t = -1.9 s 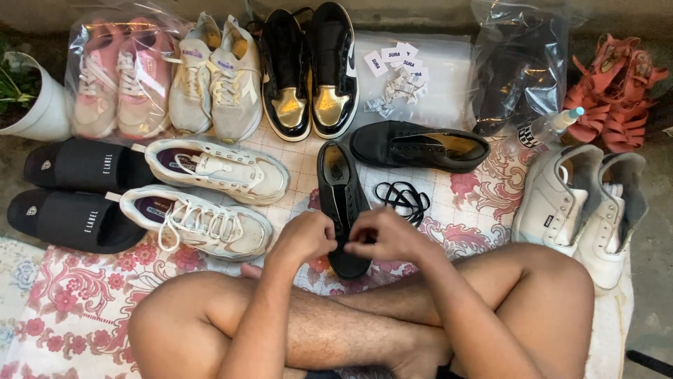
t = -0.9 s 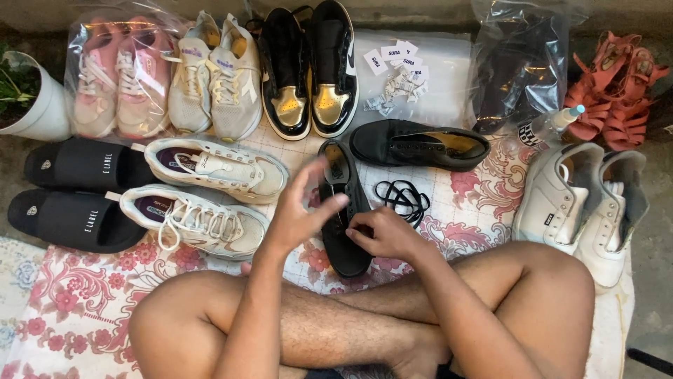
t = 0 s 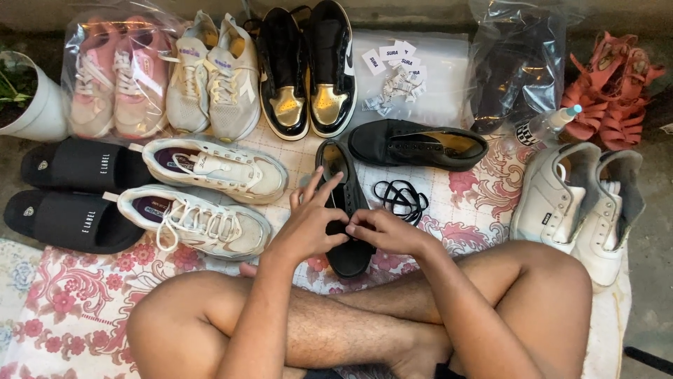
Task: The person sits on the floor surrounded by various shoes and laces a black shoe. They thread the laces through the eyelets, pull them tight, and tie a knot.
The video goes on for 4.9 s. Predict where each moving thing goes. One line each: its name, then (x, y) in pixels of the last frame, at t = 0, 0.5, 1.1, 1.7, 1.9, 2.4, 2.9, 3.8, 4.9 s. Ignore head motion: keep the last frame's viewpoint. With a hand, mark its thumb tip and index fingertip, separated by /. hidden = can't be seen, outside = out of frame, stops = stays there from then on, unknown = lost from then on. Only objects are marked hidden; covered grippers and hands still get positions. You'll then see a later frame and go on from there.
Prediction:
left hand: (344, 238)/(346, 226) (349, 236)/(348, 233) (345, 234)/(346, 237) (325, 232)/(325, 224) (343, 233)/(344, 231) (306, 242)/(307, 246) (345, 233)/(342, 235) (347, 222)/(346, 221) (350, 217)/(344, 222)

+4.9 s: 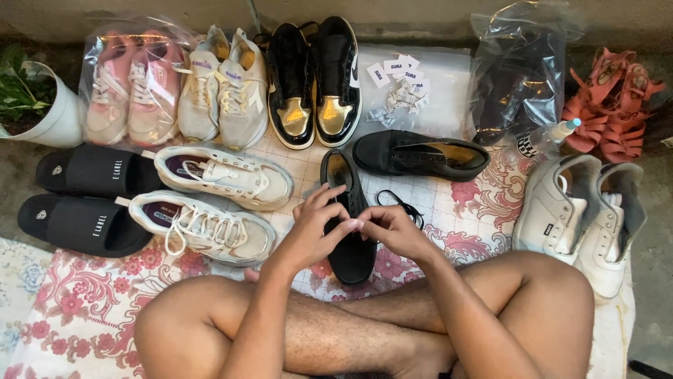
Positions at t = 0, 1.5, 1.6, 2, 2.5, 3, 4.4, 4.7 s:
black shoelace: (393, 205) (364, 197) (363, 202) (368, 224) (365, 215) (363, 217) (365, 204) (369, 215)
left hand: (353, 223)/(347, 228) (298, 194)/(299, 207) (305, 198)/(306, 211) (347, 224)/(341, 230) (354, 228)/(364, 209) (357, 219)/(359, 218) (334, 210)/(335, 188) (360, 219)/(365, 210)
right hand: (357, 226)/(356, 233) (424, 190)/(419, 202) (425, 190)/(422, 202) (394, 207)/(391, 216) (364, 217)/(362, 224) (365, 216)/(363, 224) (382, 199)/(380, 209) (365, 215)/(364, 223)

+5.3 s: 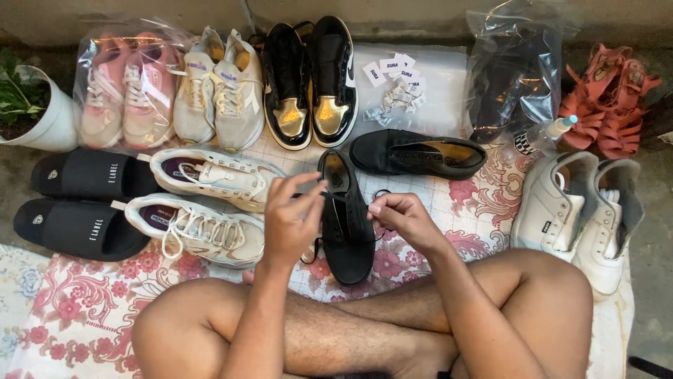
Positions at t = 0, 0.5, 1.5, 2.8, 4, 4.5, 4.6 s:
black shoelace: (352, 203) (331, 191) (366, 218) (356, 221) (322, 214) (316, 252) (319, 254)
left hand: (317, 193)/(330, 184) (280, 182)/(282, 167) (361, 225)/(358, 230) (357, 228)/(355, 211) (272, 208)/(266, 223) (332, 210)/(315, 222) (353, 215)/(346, 208)
right hand: (371, 207)/(369, 215) (377, 200)/(375, 209) (367, 219)/(368, 228) (374, 213)/(372, 224) (370, 210)/(372, 224) (367, 218)/(369, 228) (365, 220)/(366, 231)

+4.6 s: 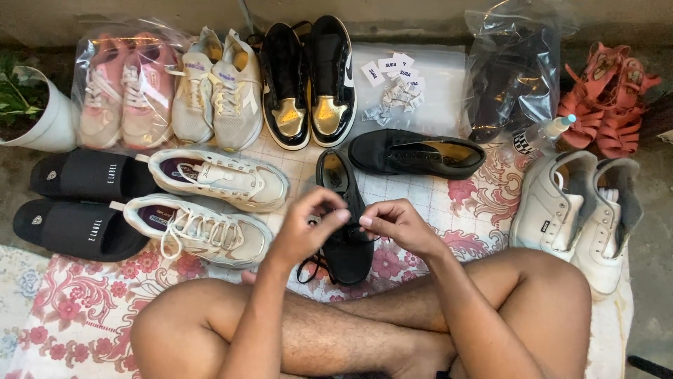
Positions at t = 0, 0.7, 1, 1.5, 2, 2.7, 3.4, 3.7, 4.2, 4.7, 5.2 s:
black shoelace: (318, 255) (338, 217) (339, 219) (357, 222) (355, 228) (357, 244) (365, 243) (369, 241) (343, 249) (354, 244) (350, 242)
left hand: (351, 215)/(345, 209) (328, 208)/(329, 221) (320, 214)/(314, 228) (352, 238)/(357, 218) (348, 234)/(344, 240) (358, 253)/(357, 259) (341, 249)/(335, 249) (345, 249)/(337, 251) (321, 225)/(316, 230) (342, 230)/(339, 219) (340, 240)/(349, 232)
right hand: (363, 221)/(364, 231) (370, 213)/(370, 223) (375, 211)/(376, 221) (367, 226)/(368, 230) (364, 225)/(365, 230) (361, 248)/(361, 232) (377, 229)/(377, 222) (381, 226)/(382, 219) (370, 238)/(371, 230) (362, 239)/(364, 235) (363, 240)/(361, 240)

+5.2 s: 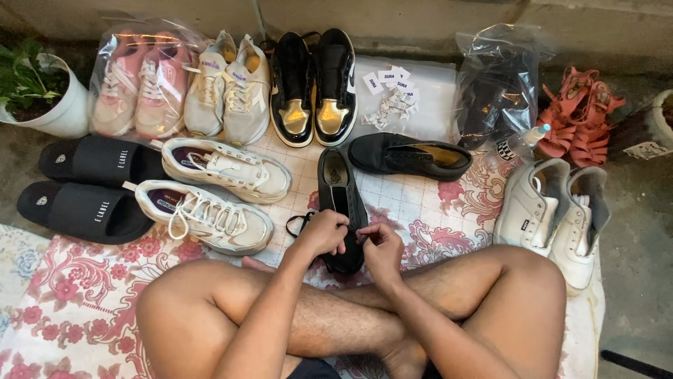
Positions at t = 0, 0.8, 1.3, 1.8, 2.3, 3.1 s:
black shoelace: (350, 235) (350, 233) (351, 232) (350, 231) (347, 232) (324, 242)
left hand: (341, 232)/(349, 226) (342, 233)/(348, 227) (342, 234)/(349, 228) (341, 233)/(350, 221) (338, 231)/(342, 226) (317, 212)/(321, 212)

